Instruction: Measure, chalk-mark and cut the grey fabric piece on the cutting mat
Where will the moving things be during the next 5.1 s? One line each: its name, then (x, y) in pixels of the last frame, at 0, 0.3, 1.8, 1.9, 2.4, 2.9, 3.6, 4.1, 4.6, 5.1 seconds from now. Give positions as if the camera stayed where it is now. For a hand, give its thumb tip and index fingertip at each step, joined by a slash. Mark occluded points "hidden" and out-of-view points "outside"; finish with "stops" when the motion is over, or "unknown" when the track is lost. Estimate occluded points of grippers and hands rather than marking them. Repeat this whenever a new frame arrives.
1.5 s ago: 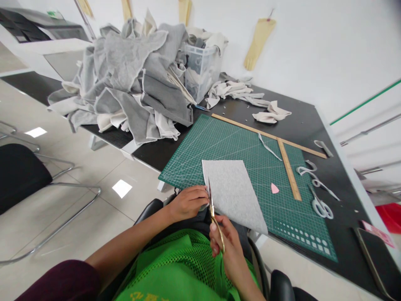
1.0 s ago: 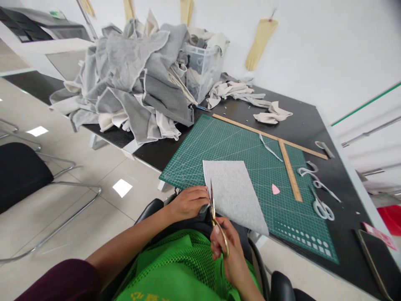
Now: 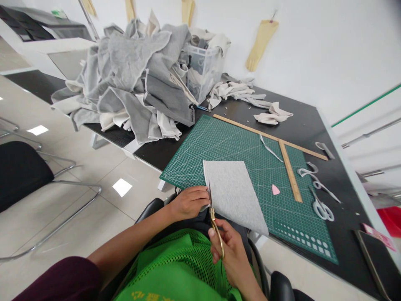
left hand: (206, 203)/(211, 206) (206, 203)/(211, 207) (206, 200)/(212, 195) (206, 199)/(211, 194) (205, 198)/(213, 200) stops

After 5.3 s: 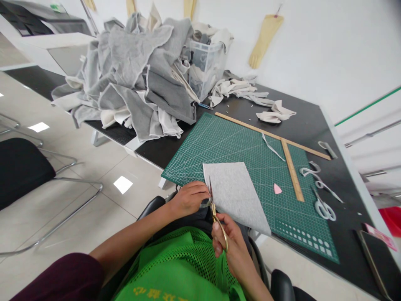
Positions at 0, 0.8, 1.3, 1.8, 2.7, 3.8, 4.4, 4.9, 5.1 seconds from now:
left hand: (206, 196)/(212, 199) (205, 196)/(212, 199) (205, 197)/(212, 199) (206, 198)/(212, 199) (205, 197)/(212, 196) (204, 192)/(209, 189) stops
right hand: (215, 221)/(212, 220) (213, 223)/(212, 223) (212, 222)/(210, 222) (212, 213)/(212, 216) (210, 219)/(210, 219) (210, 215)/(211, 216) stops

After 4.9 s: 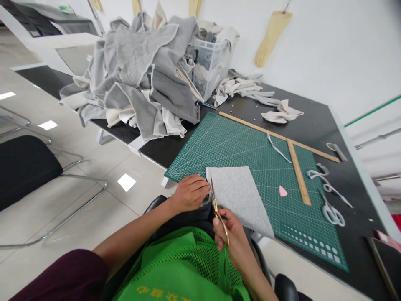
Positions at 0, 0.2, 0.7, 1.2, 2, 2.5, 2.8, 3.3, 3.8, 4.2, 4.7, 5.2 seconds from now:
left hand: (207, 192)/(212, 190) (208, 192)/(212, 190) (206, 188)/(212, 181) (207, 188)/(212, 181) (206, 188)/(212, 182) (206, 188)/(212, 182) (206, 188)/(212, 183) (206, 188)/(211, 183) (206, 188)/(210, 186) stops
right hand: (214, 217)/(215, 217) (214, 217)/(214, 217) (213, 218)/(213, 218) (212, 219)/(212, 219) (214, 215)/(212, 211) (213, 210)/(212, 211) (212, 210)/(211, 211) (210, 211)/(210, 211) (211, 210)/(211, 210) (212, 211)/(210, 210) (215, 209)/(214, 214) (212, 211)/(211, 211)

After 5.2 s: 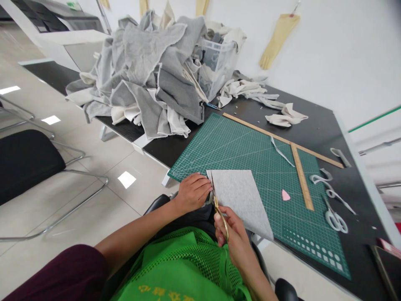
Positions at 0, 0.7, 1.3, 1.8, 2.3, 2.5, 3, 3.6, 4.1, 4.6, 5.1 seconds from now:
gold-handled scissors: (216, 203) (217, 204) (217, 205) (215, 199) (215, 199) (214, 200) (216, 204) (218, 204) (227, 203) (252, 199) (256, 199)
grey fabric piece: (241, 199) (240, 199) (240, 199) (239, 199) (238, 200) (239, 200) (238, 202) (239, 203) (242, 199) (225, 190) (218, 175)
left hand: (211, 189)/(214, 187) (210, 189)/(214, 187) (210, 189)/(214, 187) (210, 188)/(214, 186) (209, 188)/(213, 187) (209, 188)/(212, 187) (208, 188)/(213, 185) (210, 182)/(213, 180) (227, 195)/(222, 174) (226, 166)/(227, 170) (240, 187)/(242, 175)
right hand: (215, 213)/(214, 212) (217, 214)/(215, 215) (217, 216)/(215, 214) (216, 204)/(215, 210) (214, 207)/(213, 211) (213, 208)/(213, 211) (214, 213)/(213, 214) (218, 213)/(215, 216) (228, 214)/(223, 211) (265, 206)/(250, 209) (266, 203)/(257, 209)

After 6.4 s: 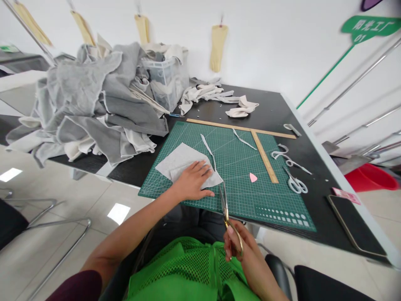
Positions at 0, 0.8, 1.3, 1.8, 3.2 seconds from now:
gold-handled scissors: (226, 215) (219, 218) stops
left hand: (214, 194)/(214, 172) (206, 196)/(210, 185) (210, 198)/(212, 195) (210, 201)/(211, 199) (210, 202)/(211, 200)
right hand: (228, 225)/(224, 230) (220, 232)/(218, 230) (217, 231)/(214, 228) stops

